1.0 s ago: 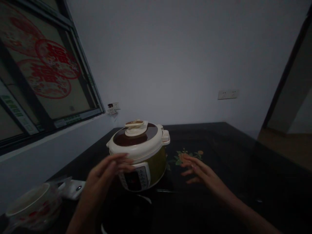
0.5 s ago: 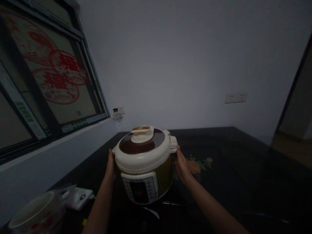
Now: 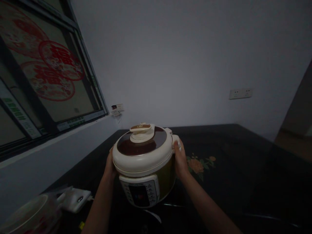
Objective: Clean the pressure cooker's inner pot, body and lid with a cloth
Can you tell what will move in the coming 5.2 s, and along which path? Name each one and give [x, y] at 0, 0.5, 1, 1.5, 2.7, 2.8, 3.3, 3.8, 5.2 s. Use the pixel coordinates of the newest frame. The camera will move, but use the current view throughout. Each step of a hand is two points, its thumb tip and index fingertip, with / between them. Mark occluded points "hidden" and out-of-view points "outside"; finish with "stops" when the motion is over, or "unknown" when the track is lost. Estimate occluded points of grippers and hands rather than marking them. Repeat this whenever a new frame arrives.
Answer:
gold and cream pressure cooker: [145, 172] [145, 171] [143, 169] [146, 167] [152, 167] [152, 167] [152, 167] [152, 168] [147, 169]
brown and cream cooker lid: [142, 144] [143, 144] [143, 143] [146, 140] [155, 141] stops
black cloth with white edge: [138, 222] [138, 222] [138, 222] [138, 222] hidden hidden hidden hidden [96, 215]
left hand: [119, 144]/[125, 141] [120, 144]/[125, 141] [122, 142]/[124, 137] [123, 139]/[127, 137] [131, 141]/[135, 140] [131, 141]/[135, 140] [132, 141]/[135, 139] [132, 140]/[135, 139] [86, 196]/[87, 196]
right hand: [176, 141]/[177, 136] [174, 141]/[176, 136] [176, 139]/[178, 135] [181, 136]/[182, 134] [188, 138]/[187, 137] [187, 138]/[187, 137] [188, 138]/[187, 138] [187, 139]/[188, 138] [110, 214]/[115, 207]

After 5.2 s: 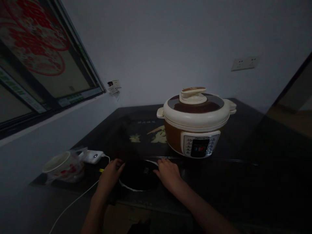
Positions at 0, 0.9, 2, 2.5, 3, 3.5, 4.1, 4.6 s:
black cloth with white edge: [139, 175] [194, 177] [198, 173] [204, 177] stops
left hand: [125, 163]/[124, 164] [178, 168]/[175, 166] unknown
right hand: [156, 170]/[157, 166] [214, 173]/[211, 168] [216, 184]/[210, 167] [224, 188]/[219, 170] [235, 165]/[227, 158] [192, 92]/[187, 84] [184, 93]/[180, 92] [182, 94]/[181, 93]

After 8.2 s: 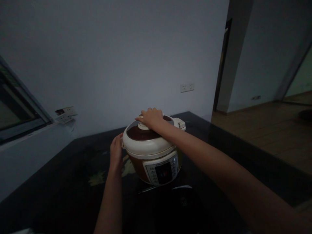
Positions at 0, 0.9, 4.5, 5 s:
brown and cream cooker lid: [150, 133] [150, 133] hidden [203, 89]

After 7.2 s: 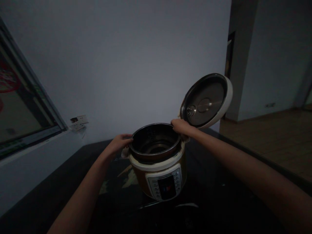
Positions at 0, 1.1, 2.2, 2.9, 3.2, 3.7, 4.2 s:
dark metal inner pot: [156, 143] [155, 131] [72, 173] outside outside outside outside
left hand: [134, 140]/[136, 138] [129, 124]/[131, 121] [10, 140]/[28, 121] outside/[59, 221] [60, 232]/[66, 220] [68, 224]/[73, 217] [72, 220]/[75, 215]
right hand: [171, 130]/[172, 126] [172, 113]/[171, 109] [142, 134]/[137, 129] outside/[143, 192] [137, 230]/[143, 195] [138, 225]/[144, 195] [139, 219]/[145, 194]

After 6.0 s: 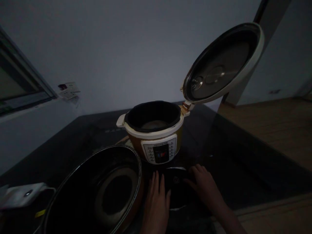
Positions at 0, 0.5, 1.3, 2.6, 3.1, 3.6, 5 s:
dark metal inner pot: [97, 194] [97, 194] [97, 194] [97, 194] [110, 191] [108, 195] [119, 201]
black cloth with white edge: [177, 187] [177, 189] [185, 192] [183, 189] [153, 165] [149, 175] [166, 210]
left hand: [165, 191]/[164, 175] [165, 192]/[168, 174] [167, 191]/[170, 179] unknown
right hand: [187, 178]/[189, 176] [186, 177]/[185, 174] [193, 171]/[186, 167] [177, 188]/[176, 180] [145, 165]/[147, 160] [142, 176]/[142, 164] [157, 211]/[159, 184]

